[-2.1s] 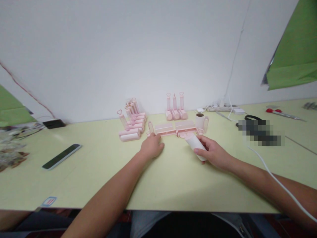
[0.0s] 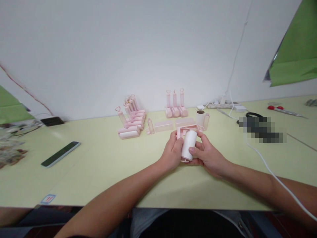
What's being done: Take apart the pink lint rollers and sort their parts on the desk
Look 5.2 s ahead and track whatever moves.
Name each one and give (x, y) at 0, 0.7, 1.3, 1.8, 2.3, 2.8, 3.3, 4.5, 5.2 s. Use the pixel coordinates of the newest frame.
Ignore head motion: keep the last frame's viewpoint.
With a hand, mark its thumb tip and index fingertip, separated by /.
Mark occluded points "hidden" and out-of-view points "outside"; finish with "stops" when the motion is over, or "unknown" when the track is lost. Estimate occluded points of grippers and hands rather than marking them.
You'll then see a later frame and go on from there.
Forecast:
white adhesive roll: (189, 145) (189, 149) (189, 158) (190, 161) (190, 160) (188, 158) (188, 158) (195, 150) (196, 151)
pink roller frame: (180, 142) (181, 149) (181, 162) (182, 166) (182, 162) (181, 160) (181, 160) (191, 156) (192, 157)
left hand: (181, 139)/(184, 133) (188, 144)/(184, 131) (184, 146)/(185, 142) (184, 147)/(184, 146) (186, 150)/(184, 144) (190, 158)/(185, 143) (190, 160)/(183, 143) (155, 126)/(150, 121) (154, 129)/(147, 120)
right hand: (190, 149)/(192, 133) (189, 156)/(189, 133) (191, 167)/(184, 140) (191, 170)/(183, 142) (191, 169)/(183, 140) (190, 167)/(183, 141) (190, 169)/(182, 141) (193, 147)/(191, 139) (194, 150)/(192, 141)

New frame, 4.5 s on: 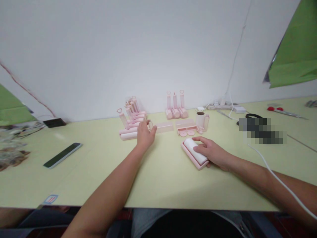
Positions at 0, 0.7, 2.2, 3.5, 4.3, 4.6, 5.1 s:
white adhesive roll: (196, 151) (196, 152) (209, 142) (205, 146) hidden hidden (218, 174)
pink roller frame: (192, 157) (192, 158) (201, 144) (197, 148) (198, 141) (206, 163) (212, 172)
clear pink handle tube: (151, 126) (151, 126) (186, 146) (183, 149) (188, 152) (187, 149) (194, 145)
left hand: (156, 127)/(151, 122) (154, 130)/(148, 121) (186, 152)/(187, 147) (187, 154)/(187, 149) (193, 157)/(191, 150) (171, 134)/(170, 137) (154, 135)/(155, 133)
right hand: (193, 147)/(191, 140) (194, 150)/(192, 142) (202, 141)/(198, 132) (197, 144)/(195, 134) (195, 157)/(189, 145) (195, 155)/(196, 153) (200, 155)/(192, 147)

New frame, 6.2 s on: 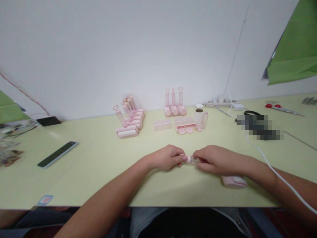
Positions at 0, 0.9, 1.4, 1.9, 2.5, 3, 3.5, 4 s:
white adhesive roll: (239, 180) (223, 145) (231, 177) (206, 177) (184, 137) (178, 141) (178, 140) (180, 145)
pink roller frame: (229, 180) (215, 143) (221, 175) (206, 165) (192, 136) (186, 139) (184, 138) (179, 140)
clear pink handle tube: (196, 160) (196, 157) (200, 148) (207, 146) (207, 132) (202, 135) (199, 137) (181, 129)
pink heart-loop handle cap: (188, 159) (190, 157) (190, 141) (212, 128) (228, 126) (224, 131) (217, 134) (184, 118)
translucent pink roller cover: (162, 124) (162, 124) (162, 124) (162, 130) (171, 139) (174, 141) (177, 140) (180, 147)
left hand: (190, 160)/(182, 167) (190, 158)/(186, 163) (177, 140)/(177, 135) (165, 133)/(160, 123) (171, 135)/(171, 126) (177, 138)/(179, 128) (189, 150)/(181, 126) (172, 152)/(176, 134)
right hand: (200, 166)/(200, 167) (197, 161)/(198, 162) (195, 151)/(198, 153) (202, 137)/(205, 142) (213, 125)/(213, 126) (208, 130)/(204, 132) (204, 132)/(197, 133) (204, 131)/(195, 131)

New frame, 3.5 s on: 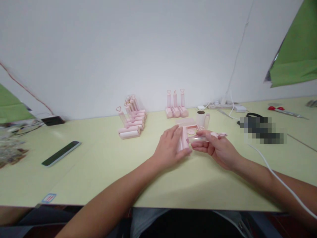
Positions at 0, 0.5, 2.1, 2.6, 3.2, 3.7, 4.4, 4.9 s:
white adhesive roll: (180, 141) (181, 147) (156, 111) stops
pink roller frame: (185, 139) (180, 141) (157, 108) (156, 109) stops
clear pink handle tube: (201, 138) (182, 130) (152, 98) (153, 102) stops
pink heart-loop handle cap: (218, 136) (185, 120) (151, 93) stops
translucent pink roller cover: (179, 141) (181, 148) (157, 112) (156, 113) stops
white adhesive roll: (201, 118) (201, 118) (201, 118) (201, 118) (199, 118) (195, 107) (174, 144) (177, 143)
round pink end cap: (191, 132) (191, 132) (191, 132) (191, 132) (191, 132) (191, 132) (194, 142) (196, 141)
left hand: (190, 151)/(182, 128) (173, 154)/(178, 135) (158, 109)/(154, 106) (171, 95)/(164, 93) (202, 113)/(201, 112) (194, 105)/(194, 105) (181, 142)/(176, 127) (182, 150)/(181, 138)
right hand: (205, 133)/(198, 134) (206, 133)/(196, 133) (199, 136)/(194, 141) (199, 136)/(194, 140) (198, 138)/(195, 140) (199, 139)/(196, 138) (192, 144)/(189, 137) (195, 144)/(193, 140)

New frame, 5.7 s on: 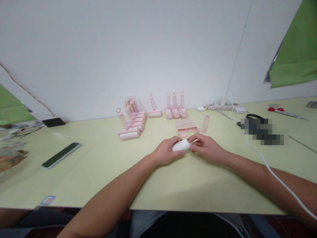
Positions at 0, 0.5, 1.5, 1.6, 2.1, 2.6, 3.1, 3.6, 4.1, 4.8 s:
white adhesive roll: (180, 146) (181, 145) (180, 143) (179, 144) (170, 142) (172, 139) (167, 137) (174, 139) (178, 139) (175, 139)
round pink end cap: (183, 134) (183, 134) (183, 134) (183, 134) (183, 134) (187, 141) (187, 142) (185, 138) (188, 134) (183, 133)
left hand: (185, 154)/(185, 142) (185, 153)/(185, 141) (184, 150)/(183, 139) (184, 150)/(183, 139) (175, 138)/(171, 129) (166, 130)/(161, 135) (160, 132)/(162, 132) (168, 136)/(171, 137) (180, 143)/(178, 145) (178, 143)/(175, 143)
right hand: (190, 148)/(190, 145) (191, 147)/(190, 143) (193, 143)/(193, 132) (191, 148)/(188, 138) (186, 145)/(182, 133) (190, 144)/(189, 142) (186, 143)/(184, 141) (186, 140)/(184, 135) (189, 137)/(189, 134) (188, 144)/(185, 134)

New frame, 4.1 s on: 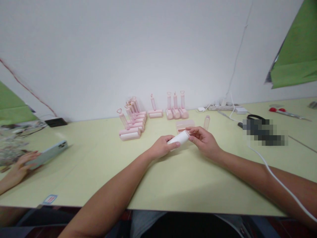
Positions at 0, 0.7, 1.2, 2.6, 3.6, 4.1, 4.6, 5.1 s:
white adhesive roll: (179, 139) (176, 139) (175, 138) (174, 137) (174, 138) (176, 142) (177, 146) (178, 145)
round pink end cap: (188, 134) (183, 133) (182, 132) hidden hidden hidden hidden hidden
pink roller frame: (185, 130) (185, 130) (190, 130) (192, 148) (180, 155) (182, 153) stops
left hand: (180, 143)/(178, 145) (178, 143)/(176, 143) (178, 142)/(175, 143) (176, 137)/(174, 139) (174, 134)/(173, 131) (179, 139)/(181, 139) (180, 149)/(183, 144) (180, 153)/(185, 142)
right hand: (189, 137)/(189, 134) (188, 144)/(185, 134) (200, 133)/(199, 130) (196, 135)/(193, 133) (191, 150)/(187, 146) (190, 144)/(187, 143) (189, 147)/(188, 145) (188, 141)/(186, 148)

